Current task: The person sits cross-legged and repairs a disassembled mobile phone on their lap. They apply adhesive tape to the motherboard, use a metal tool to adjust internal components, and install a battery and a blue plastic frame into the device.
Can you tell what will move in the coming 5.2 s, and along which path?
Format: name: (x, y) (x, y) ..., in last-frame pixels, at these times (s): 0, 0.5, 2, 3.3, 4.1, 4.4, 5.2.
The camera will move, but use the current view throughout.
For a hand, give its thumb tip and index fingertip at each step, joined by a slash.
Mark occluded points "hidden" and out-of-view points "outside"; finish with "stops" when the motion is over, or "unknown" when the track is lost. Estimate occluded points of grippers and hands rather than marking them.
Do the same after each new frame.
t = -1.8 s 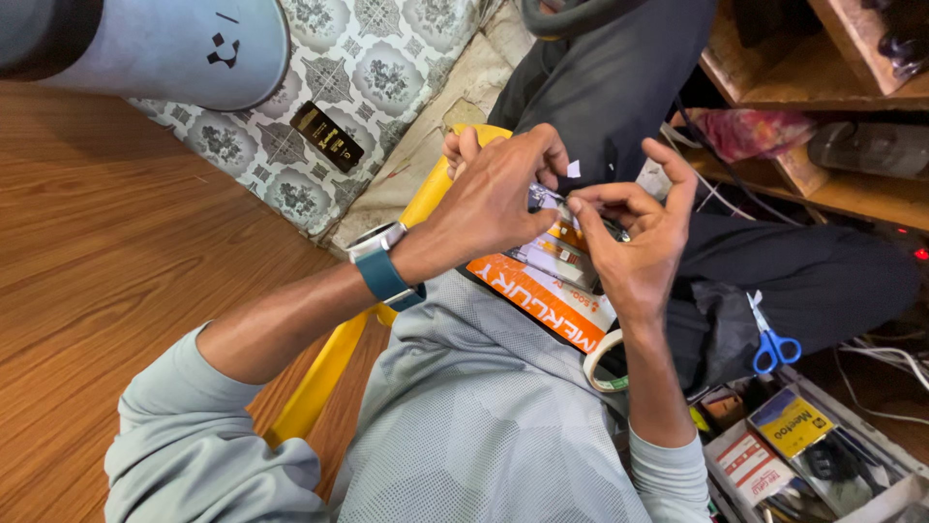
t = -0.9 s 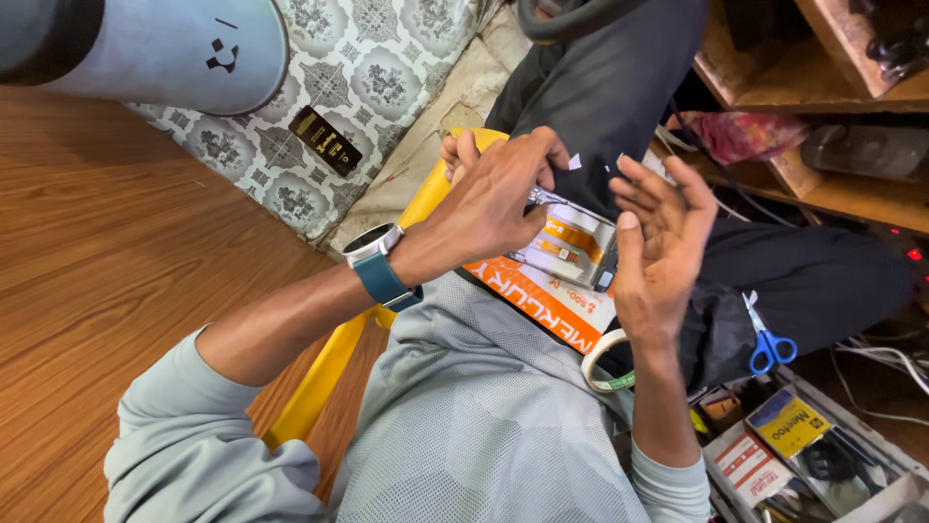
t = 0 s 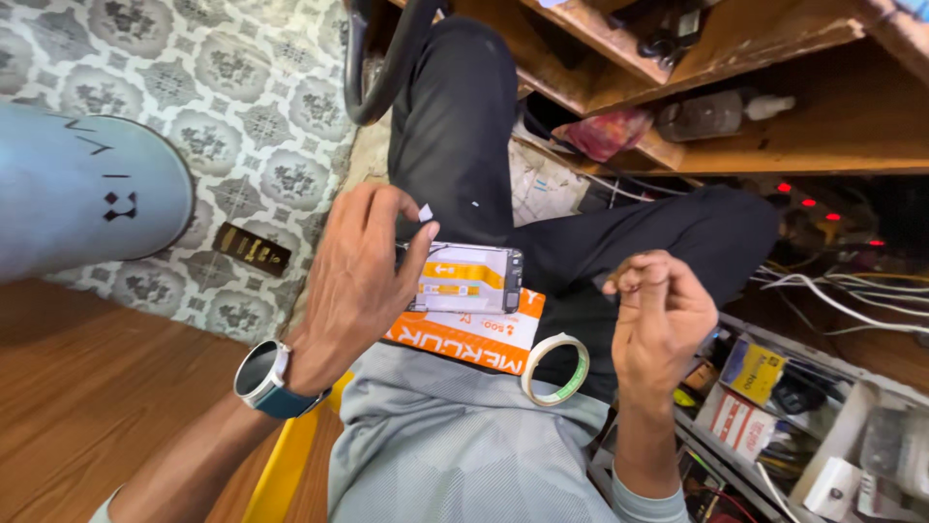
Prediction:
metal tweezers: hidden hidden (714, 204) (514, 280) (526, 230) (515, 246) (505, 222)
small white piece of tape: (425, 212) hidden (405, 185) (421, 187) (406, 176) (409, 180) (412, 186)
left hand: (427, 230)/(408, 213) (402, 196)/(408, 210) (409, 245)/(394, 191) (425, 252)/(413, 201) (427, 241)/(400, 189) (424, 241)/(402, 193) (408, 236)/(404, 197)
right hand: (656, 264)/(634, 261) (673, 258)/(650, 289) (684, 213)/(722, 197) (478, 259)/(478, 244) (489, 227)/(495, 217) (478, 247)/(484, 237) (469, 227)/(469, 222)

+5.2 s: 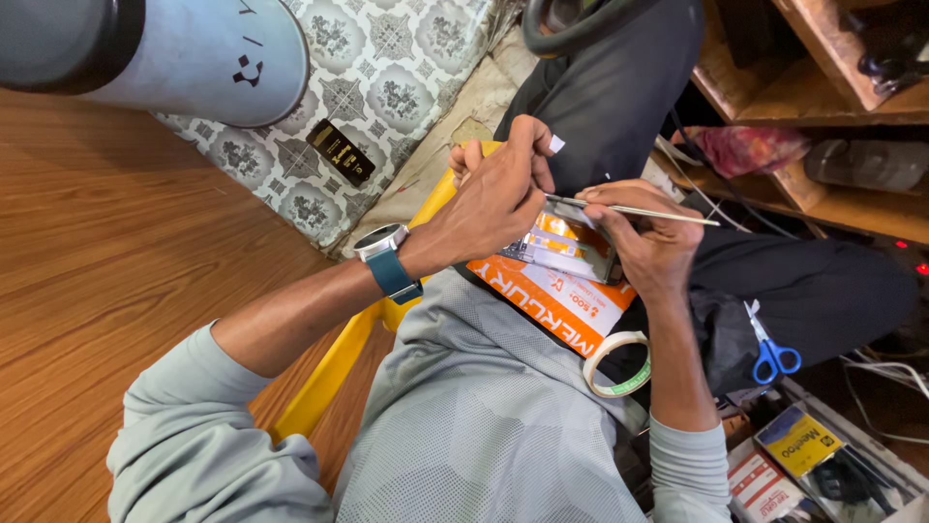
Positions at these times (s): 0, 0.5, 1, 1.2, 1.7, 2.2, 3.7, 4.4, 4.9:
opened phone with orange flex cable: (559, 240) (560, 241) (561, 242) (559, 242) (559, 240) (559, 240) (562, 239) (556, 296) (561, 237)
orange and white Mercury packet: (549, 296) (549, 296) (549, 296) (549, 296) (549, 296) (549, 296) (549, 296) (552, 268) (569, 221)
metal tweezers: (634, 211) (639, 219) (637, 217) (633, 219) (636, 198) (643, 224) (644, 218) (624, 281) (631, 244)
small white piece of tape: (556, 144) (557, 146) (560, 153) (558, 153) (557, 152) (556, 156) (556, 150) (497, 207) (520, 108)
left hand: (531, 192)/(545, 153) (534, 197)/(546, 155) (540, 210)/(545, 161) (534, 208)/(546, 162) (543, 209)/(546, 159) (540, 206)/(543, 162) (543, 182)/(543, 155) (508, 252)/(484, 207) (532, 144)/(509, 118)
right hand: (594, 203)/(596, 199) (598, 206)/(605, 206) (594, 208)/(600, 202) (592, 208)/(599, 205) (593, 192)/(595, 189) (604, 211)/(612, 207) (616, 227)/(622, 203) (609, 295)/(621, 268) (621, 254)/(628, 242)

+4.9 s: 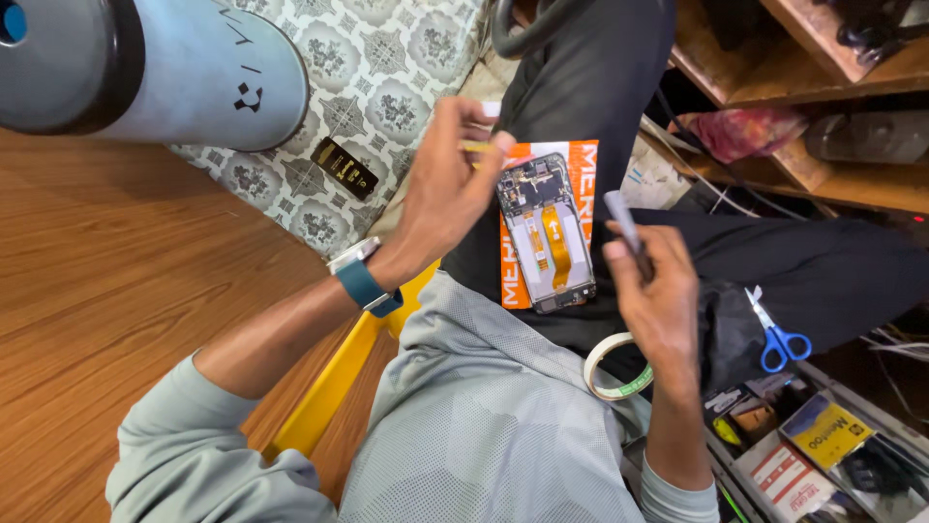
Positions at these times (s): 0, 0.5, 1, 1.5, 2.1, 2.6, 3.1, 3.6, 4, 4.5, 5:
opened phone with orange flex cable: (546, 232) (556, 231) (549, 233) (544, 234) (562, 217) (562, 217) (562, 217) (562, 217) (562, 217) (562, 217) (547, 214)
metal tweezers: (629, 235) (676, 247) (741, 280) (791, 255) (774, 226) (759, 192) outside outside hidden hidden hidden
metal scalpel: hidden hidden hidden hidden hidden hidden outside outside outside (634, 277) (664, 239)
small white piece of tape: (491, 108) (604, 238) (673, 249) (760, 240) (758, 289) (669, 290) (669, 290) (669, 290) (669, 290) hidden hidden
left hand: (508, 142)/(484, 119) (591, 243)/(588, 233) (519, 191)/(511, 157) (503, 219)/(488, 182) (510, 204)/(489, 149) (668, 303)/(684, 244) (708, 298)/(731, 274) (732, 334)/(751, 312) (632, 266)/(643, 249) (575, 259)/(577, 255) (550, 268)/(560, 238)
right hand: (613, 245)/(619, 233) (618, 251)/(630, 222) (689, 250)/(697, 247) (734, 238)/(758, 245) (749, 232)/(787, 208) (764, 227)/(829, 177) outside outside outside/(924, 328) (637, 275)/(626, 263) (651, 232)/(652, 220)

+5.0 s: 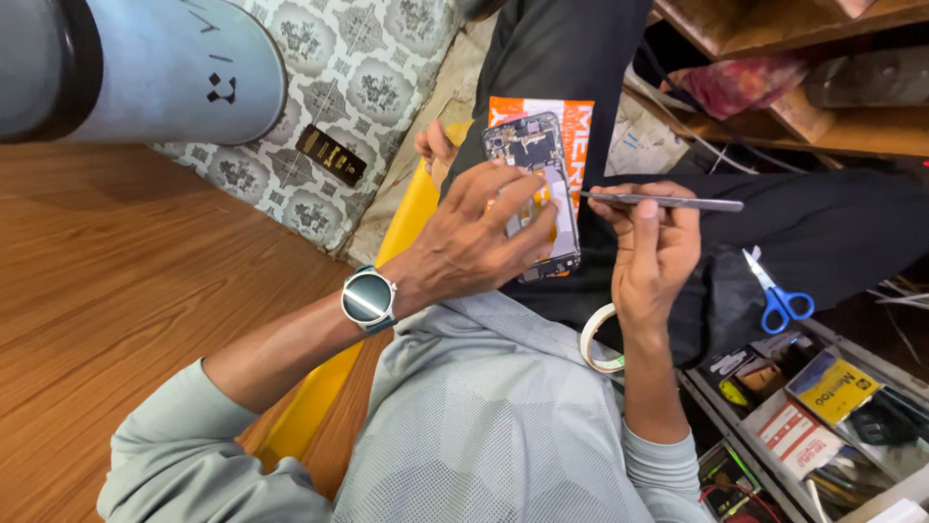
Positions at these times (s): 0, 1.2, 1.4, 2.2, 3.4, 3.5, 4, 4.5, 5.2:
opened phone with orange flex cable: (534, 182) (552, 209) (559, 203) (559, 205) (562, 207) (561, 207) (560, 209) stops
metal scalpel: (663, 200) (637, 215) (632, 211) (633, 214) (639, 209) (641, 209) (636, 211) (612, 246) (645, 216)
left hand: (543, 241)/(552, 207) (520, 253)/(543, 187) (524, 252)/(544, 181) (527, 248)/(540, 189) (527, 253)/(543, 188) (528, 252)/(544, 187) (526, 252)/(542, 186) (525, 253)/(542, 183) (528, 255)/(531, 191)
right hand: (649, 194)/(649, 181) (647, 184)/(638, 174) (638, 176)/(633, 167) (636, 172)/(630, 166) (644, 147)/(634, 143) (645, 147)/(635, 143) (635, 154)/(623, 154) (580, 198)/(589, 195) (642, 155)/(636, 153)

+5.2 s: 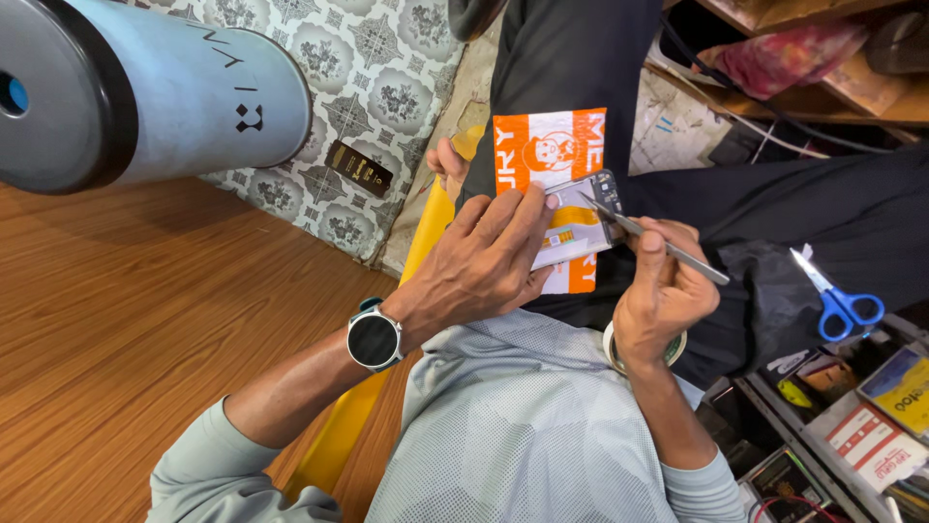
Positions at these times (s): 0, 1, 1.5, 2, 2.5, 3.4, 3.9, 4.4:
opened phone with orange flex cable: (566, 225) (586, 219) (538, 230) (538, 230) (545, 218) stops
metal scalpel: (655, 240) (653, 236) (649, 235) (649, 231) (691, 264) (683, 250) stops
white tape backing strip: hidden (573, 213) (385, 156) hidden hidden hidden hidden hidden
left hand: (545, 269)/(542, 204) (559, 213)/(544, 211) (376, 133)/(352, 122) (482, 208)/(503, 171) (541, 260)/(574, 234) stops
right hand: (650, 169)/(646, 164) (642, 169)/(636, 165) (638, 189)/(637, 183) (650, 168)/(644, 162) (698, 208)/(680, 209) (688, 180)/(671, 182) stops

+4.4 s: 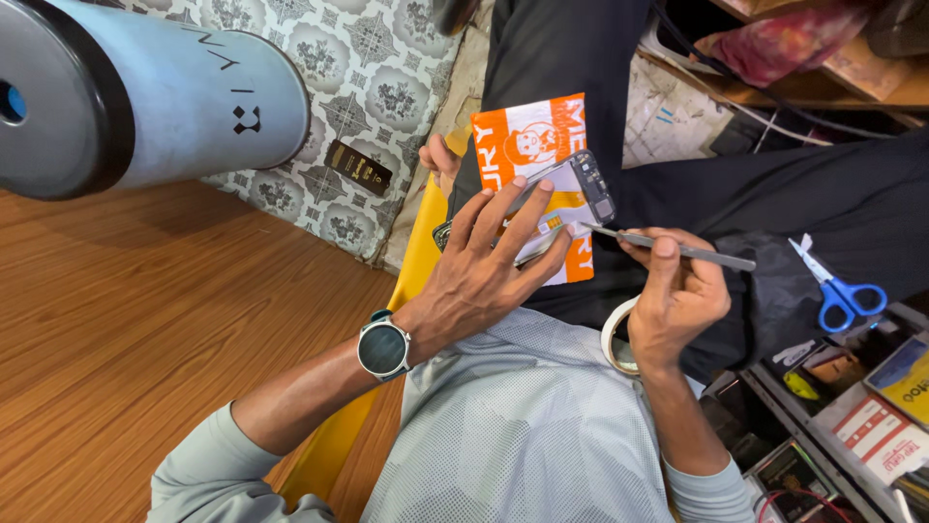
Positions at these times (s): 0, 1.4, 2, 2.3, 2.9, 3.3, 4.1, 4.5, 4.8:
opened phone with orange flex cable: (534, 211) (536, 209) (540, 208) (541, 209) (513, 209) (528, 216) (526, 214) (526, 185) (533, 194)
metal scalpel: (668, 245) (664, 260) (673, 252) (669, 253) (672, 253) (669, 247) (682, 238) (664, 222) (650, 241)
left hand: (539, 253)/(564, 229) (548, 253)/(569, 224) (548, 253)/(574, 226) (551, 252)/(564, 232) (580, 233)/(583, 203) (409, 299)/(413, 286) (467, 251)/(453, 203) (478, 141)/(482, 83) (503, 142)/(499, 75)
right hand: (674, 173)/(657, 175) (653, 181)/(644, 180) (678, 173)/(667, 172) (669, 172)/(659, 172) (661, 177)/(654, 179) (661, 199)/(654, 198) (692, 204)/(664, 176) (602, 240)/(637, 246) (618, 250)/(634, 257)

